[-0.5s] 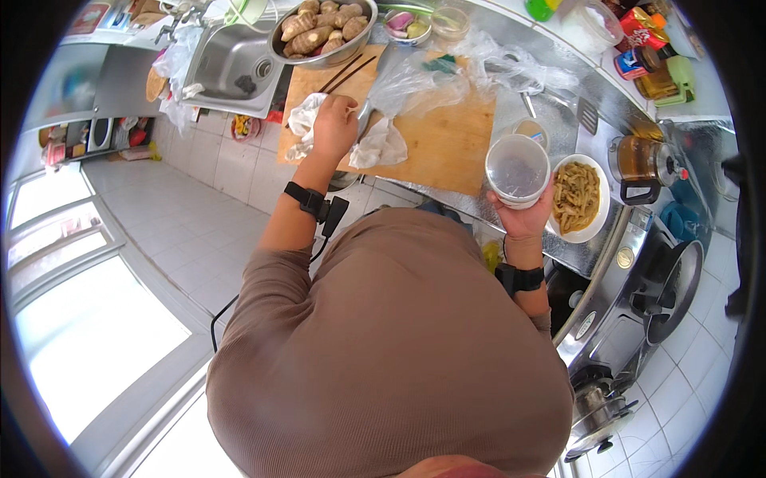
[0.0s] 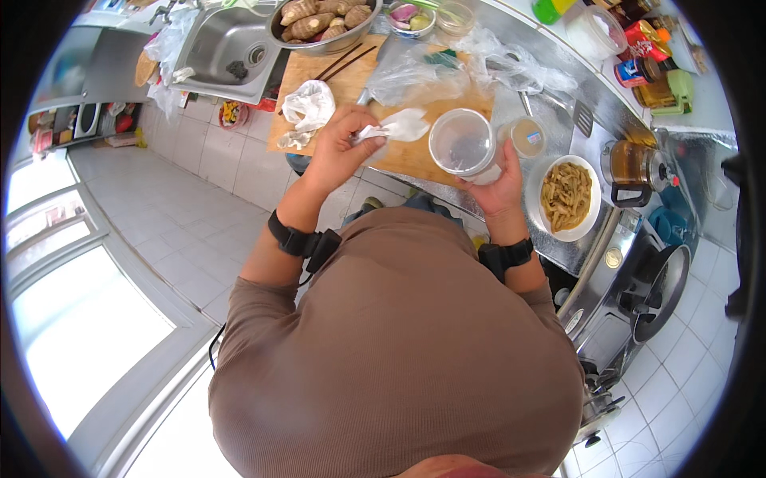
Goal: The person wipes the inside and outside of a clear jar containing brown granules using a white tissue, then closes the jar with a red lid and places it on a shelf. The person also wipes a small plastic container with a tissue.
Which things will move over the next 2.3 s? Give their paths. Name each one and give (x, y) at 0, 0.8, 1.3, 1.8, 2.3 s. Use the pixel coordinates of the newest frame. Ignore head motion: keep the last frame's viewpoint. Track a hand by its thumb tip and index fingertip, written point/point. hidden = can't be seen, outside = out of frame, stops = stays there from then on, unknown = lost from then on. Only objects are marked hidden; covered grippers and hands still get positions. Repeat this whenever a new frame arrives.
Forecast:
clear plastic jar: (464, 145) (429, 144) (440, 156) (478, 157) (484, 79)
white tissue: (400, 125) (408, 131) (416, 136) (386, 142) (399, 148)
left hand: (376, 141)/(379, 126) (403, 174)/(421, 125) (384, 174)/(410, 163) (391, 154)/(390, 110) (487, 120)/(467, 36)
right hand: (510, 140)/(476, 131) (442, 111)/(422, 104) (472, 131)/(431, 124) (518, 159)/(486, 144) (522, 134)/(478, 112)

